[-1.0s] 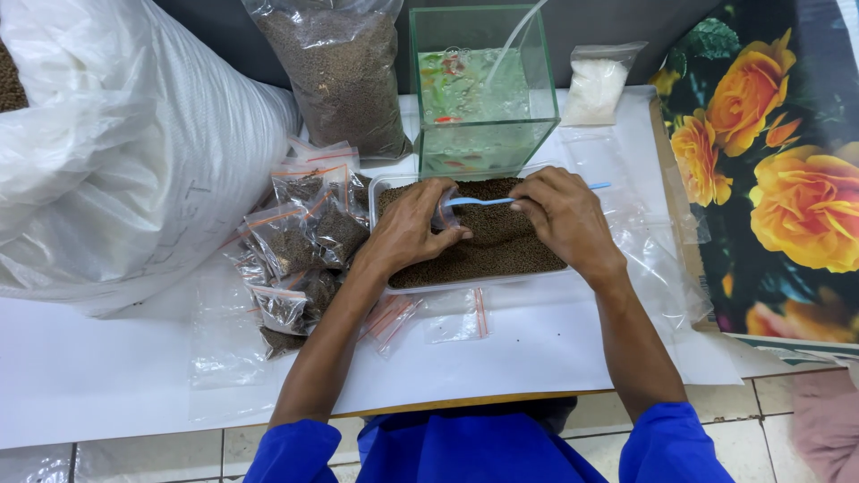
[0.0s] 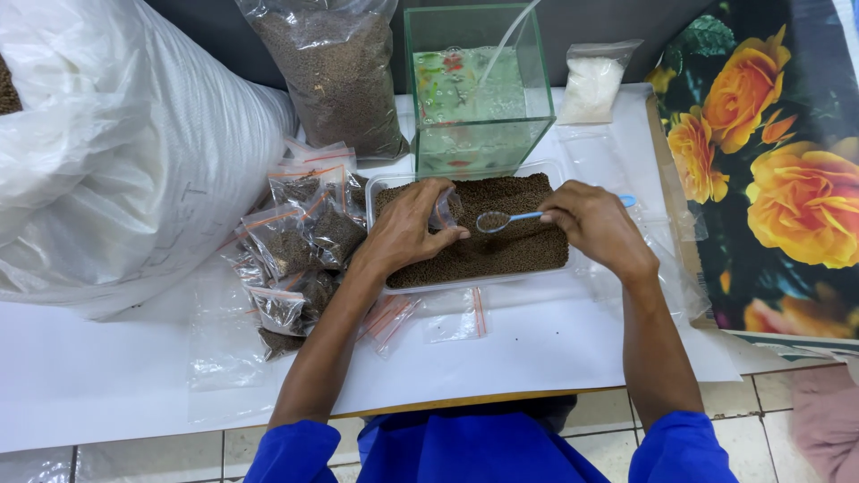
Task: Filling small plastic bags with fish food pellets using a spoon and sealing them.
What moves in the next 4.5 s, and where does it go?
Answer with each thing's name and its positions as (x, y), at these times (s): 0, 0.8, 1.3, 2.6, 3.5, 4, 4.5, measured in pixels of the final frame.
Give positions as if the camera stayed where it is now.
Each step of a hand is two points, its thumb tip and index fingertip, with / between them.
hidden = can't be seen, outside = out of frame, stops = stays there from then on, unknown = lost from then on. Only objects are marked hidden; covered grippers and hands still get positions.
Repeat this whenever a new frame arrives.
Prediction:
blue plastic spoon: (553, 212) (543, 215) (541, 224) (515, 236) (545, 192) (525, 227) (525, 227)
left hand: (461, 231)/(456, 186) (462, 232)/(457, 185) (463, 231)/(456, 185) (462, 230)/(456, 183) (463, 230)/(455, 181) (457, 231)/(438, 187) (470, 240)/(446, 189)
right hand: (546, 213)/(539, 211) (533, 219)/(531, 222) (534, 230)/(525, 227) (501, 241)/(495, 242) (536, 193)/(532, 189) (470, 238)/(469, 205) (461, 221)/(454, 216)

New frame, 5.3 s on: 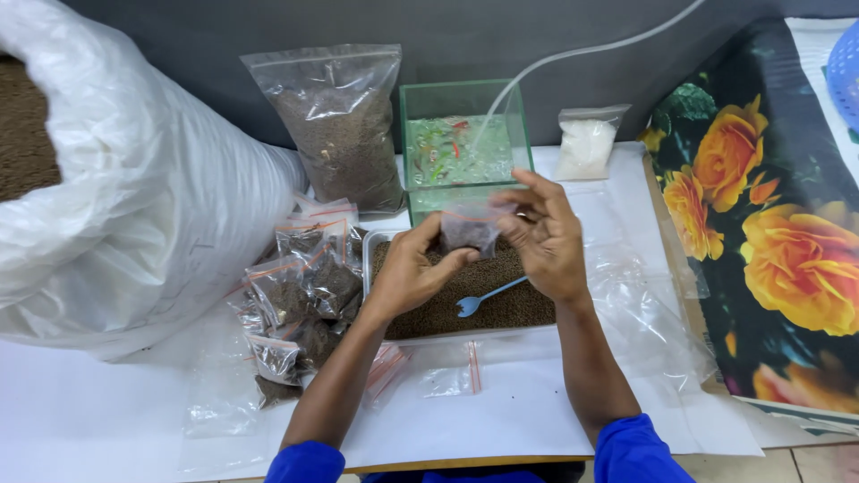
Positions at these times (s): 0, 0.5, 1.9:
small clear zip bag of pellets: (470, 231) (465, 216) (455, 249)
left hand: (471, 253)/(467, 227) (458, 239)/(452, 217) (444, 237)/(451, 233)
right hand: (499, 220)/(512, 172) (487, 218)/(479, 206) (465, 239)/(467, 233)

